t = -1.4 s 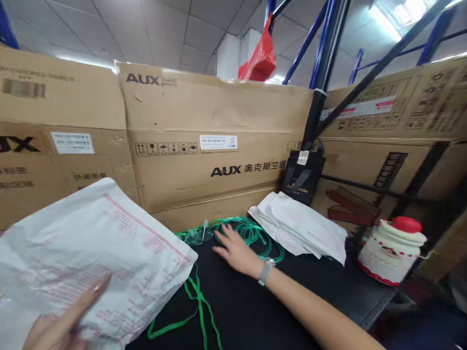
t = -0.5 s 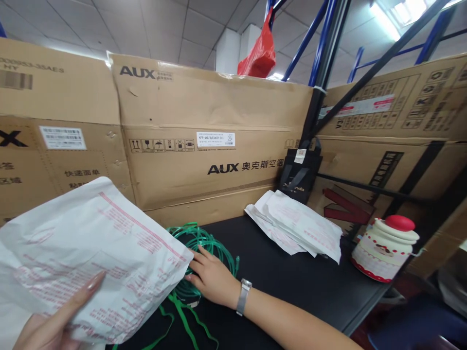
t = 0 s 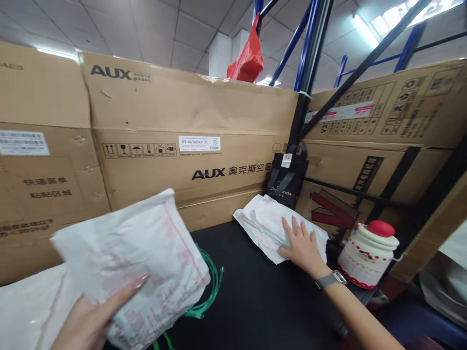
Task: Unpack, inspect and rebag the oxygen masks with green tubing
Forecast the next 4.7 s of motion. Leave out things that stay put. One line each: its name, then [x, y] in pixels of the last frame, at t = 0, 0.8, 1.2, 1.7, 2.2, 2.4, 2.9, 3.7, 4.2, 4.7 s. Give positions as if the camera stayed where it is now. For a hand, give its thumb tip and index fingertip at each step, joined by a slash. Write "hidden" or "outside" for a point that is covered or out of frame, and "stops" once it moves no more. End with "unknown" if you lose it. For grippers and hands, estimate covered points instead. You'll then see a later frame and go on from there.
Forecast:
white printed mask pouch: [135, 264] [209, 214] [205, 212] [201, 215] [216, 208] [215, 203] [215, 207] [215, 206] [208, 213] [206, 215]
bunch of white mask pouches: [281, 226] [283, 216] [253, 198] [227, 210] [238, 206] [234, 206] [234, 208] [244, 213] [232, 212] [234, 214]
left hand: [146, 272]/[135, 252] [216, 222]/[207, 216] [211, 216]/[204, 210] [215, 226]/[201, 204] [239, 231]/[208, 203] [235, 217]/[208, 199] [235, 226]/[203, 203] [233, 224]/[206, 203] [229, 227]/[205, 207] [227, 228]/[203, 209]
right hand: [285, 244]/[285, 219] [291, 228]/[283, 212] [261, 223]/[266, 199] [232, 225]/[242, 209] [246, 221]/[248, 209] [244, 221]/[244, 207] [243, 221]/[240, 208] unknown

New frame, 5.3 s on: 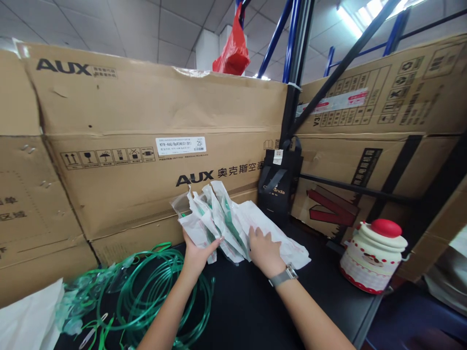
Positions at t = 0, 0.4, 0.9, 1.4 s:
left hand: [219, 237]/[193, 219] [219, 237]/[192, 219] [219, 238]/[194, 220] [223, 239]/[203, 218]
right hand: [257, 240]/[252, 230] [275, 232]/[267, 214] [256, 246]/[247, 220] [235, 243]/[228, 219]

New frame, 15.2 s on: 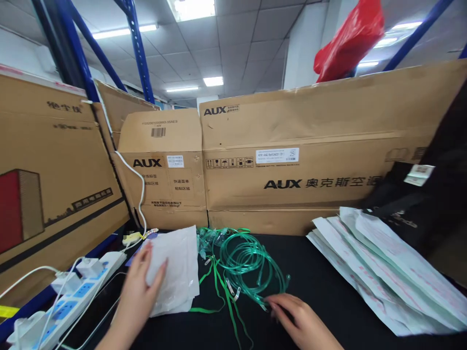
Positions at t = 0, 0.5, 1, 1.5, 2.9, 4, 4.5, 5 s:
clear green oxygen mask with strap: [209, 245] [209, 245] [209, 245] [208, 249] [238, 267] stops
small metal nose clip: [230, 287] [236, 297] [240, 298] [239, 297] [247, 277] [243, 288] stops
left hand: [164, 265]/[158, 245] [205, 254]/[204, 242] [204, 253]/[201, 238] [196, 259]/[208, 248] [231, 261]/[234, 269] [235, 263]/[237, 273] [241, 274]/[238, 273] [238, 274]/[241, 270]
right hand: [272, 304]/[263, 305] [244, 294]/[240, 296] [246, 309]/[241, 289] [247, 300]/[249, 296] [251, 277]/[248, 282] [245, 284]/[253, 287] [245, 287]/[254, 290] [253, 276]/[245, 271]

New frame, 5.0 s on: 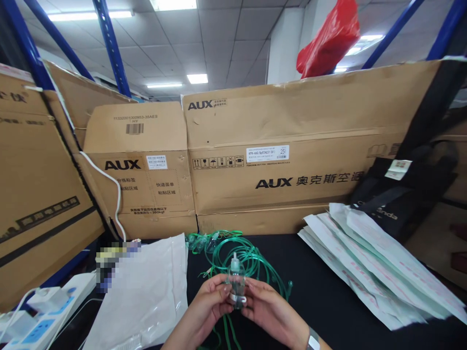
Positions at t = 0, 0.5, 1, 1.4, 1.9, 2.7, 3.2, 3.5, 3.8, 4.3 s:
small metal nose clip: [237, 298] [236, 288] [242, 286] [242, 284] [242, 286] [242, 289] [243, 284] [246, 287] stops
left hand: [233, 286]/[236, 280] [230, 278]/[232, 279] [234, 282]/[233, 286] [235, 284]/[233, 286] [239, 290]/[237, 288] [236, 286]/[233, 286] [236, 284]/[232, 287] [238, 288]/[235, 288] [236, 287]/[236, 289] [241, 292]/[236, 289]
right hand: [250, 287]/[241, 281] [251, 287]/[246, 285] [248, 292]/[248, 289] [249, 290]/[250, 289] [247, 289]/[250, 293] [247, 297]/[250, 299] [246, 293]/[244, 286] [248, 291]/[248, 289] [250, 293]/[248, 290] [251, 288]/[249, 295]

